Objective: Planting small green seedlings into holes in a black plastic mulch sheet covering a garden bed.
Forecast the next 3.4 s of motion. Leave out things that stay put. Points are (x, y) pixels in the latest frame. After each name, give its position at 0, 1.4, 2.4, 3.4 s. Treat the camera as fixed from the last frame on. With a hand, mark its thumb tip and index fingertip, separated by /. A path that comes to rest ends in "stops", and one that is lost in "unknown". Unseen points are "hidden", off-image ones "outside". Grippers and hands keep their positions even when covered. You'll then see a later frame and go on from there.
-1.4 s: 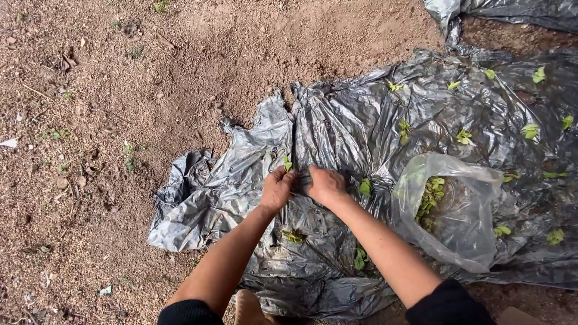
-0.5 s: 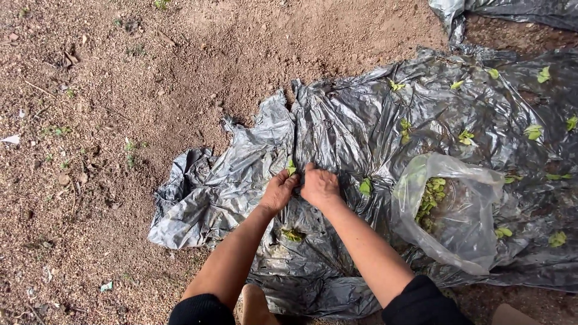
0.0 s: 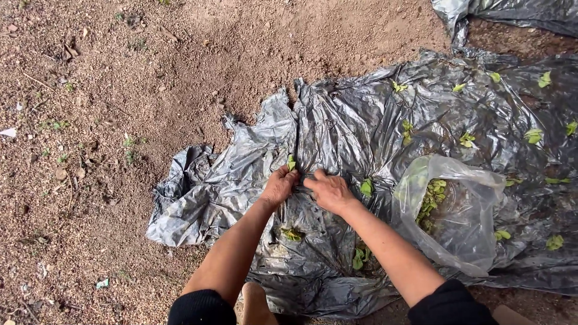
small green seedling: (291, 163) (292, 162) (296, 174) (299, 176)
left hand: (296, 171)/(300, 175) (299, 171)/(301, 172) (301, 183)/(299, 183) (303, 189)/(301, 185)

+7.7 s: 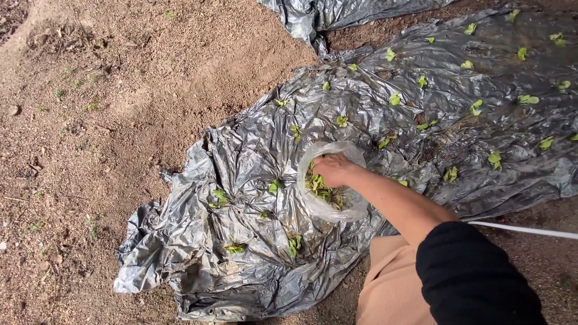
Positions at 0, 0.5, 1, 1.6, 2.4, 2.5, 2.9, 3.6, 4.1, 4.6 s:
small green seedling with a pale leaf: hidden hidden (320, 174) (263, 254) (137, 260) (124, 259) (156, 238) (185, 246) (195, 244) (201, 245)
right hand: (330, 175)/(316, 176) (327, 177)/(320, 175) (328, 175)/(331, 174) (285, 256)/(280, 256) (328, 319)/(309, 319) (326, 318)/(306, 313) (272, 261)/(268, 257) (215, 239)/(205, 237) (222, 241)/(216, 235) (220, 240)/(216, 243)

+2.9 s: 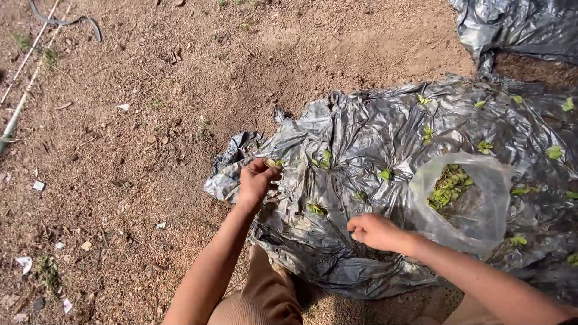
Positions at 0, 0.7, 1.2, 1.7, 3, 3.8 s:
small green seedling with a pale leaf: (274, 164) (268, 185) (275, 189) (280, 192) (292, 194) (293, 195)
left hand: (280, 169)/(278, 170) (271, 188)/(270, 187) (278, 189)/(278, 189) (284, 191)/(281, 192) (292, 196)/(289, 196) (291, 200)/(290, 199)
right hand: (353, 239)/(347, 234) (297, 192)/(288, 186) (296, 197)/(294, 190) (301, 195)/(296, 196) (303, 203)/(299, 197) (303, 204)/(297, 197)

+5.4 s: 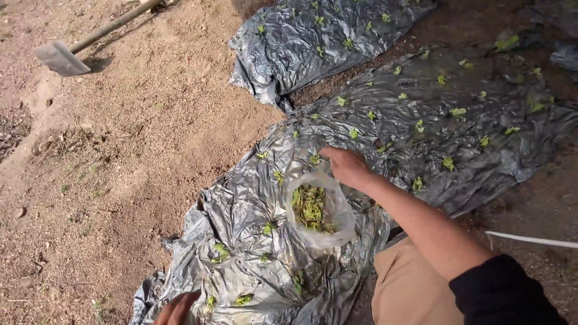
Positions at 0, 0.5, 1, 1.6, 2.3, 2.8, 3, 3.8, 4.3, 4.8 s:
clear plastic bag of seedlings: (320, 209) (320, 209) (311, 209) (310, 204) (299, 225) (290, 256) (305, 228) (356, 202) (357, 198) (359, 190)
right hand: (333, 164)/(320, 151) (330, 255)/(339, 242) (323, 203)/(316, 199) (307, 189)/(309, 185) (289, 211)/(290, 206) (275, 228)/(279, 229) (299, 194)/(301, 194) (372, 189)/(366, 176) (369, 196)/(363, 198) (364, 180)/(357, 177)

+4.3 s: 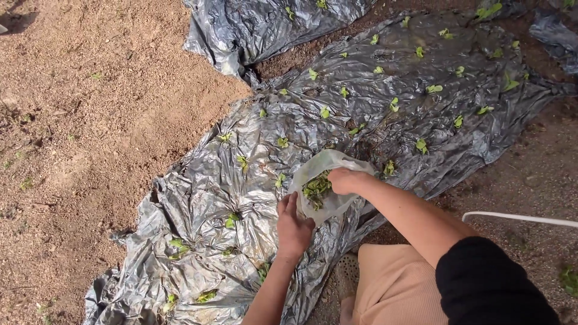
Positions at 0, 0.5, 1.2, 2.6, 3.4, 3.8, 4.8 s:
small green seedling: hidden hidden (326, 164) (210, 165) (174, 190) (194, 189) (198, 193)
left hand: (312, 224)/(297, 194) (309, 219)/(295, 190) (309, 218)/(295, 190) (213, 164)/(210, 167) (185, 189)/(180, 192) (200, 187)/(202, 188) (203, 190)/(205, 191)
right hand: (339, 184)/(333, 185) (334, 166)/(328, 162) (337, 171)/(336, 173) (233, 170)/(230, 155) (233, 182)/(230, 176) (222, 188)/(222, 183) (214, 187)/(222, 172)

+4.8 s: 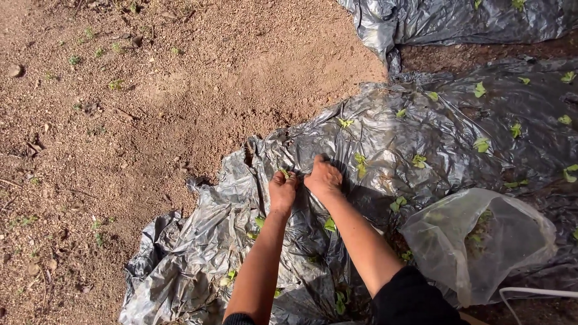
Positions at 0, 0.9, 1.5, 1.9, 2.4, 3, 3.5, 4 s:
small green seedling: (286, 173) (287, 172) (290, 171) (292, 171) (299, 172) stops
right hand: (307, 174)/(320, 161) (318, 187)/(307, 179) (321, 183)/(314, 175) (325, 184)/(313, 176) (321, 186)/(312, 176) (318, 188)/(310, 181) (312, 190)/(310, 180) (318, 186)/(310, 177)

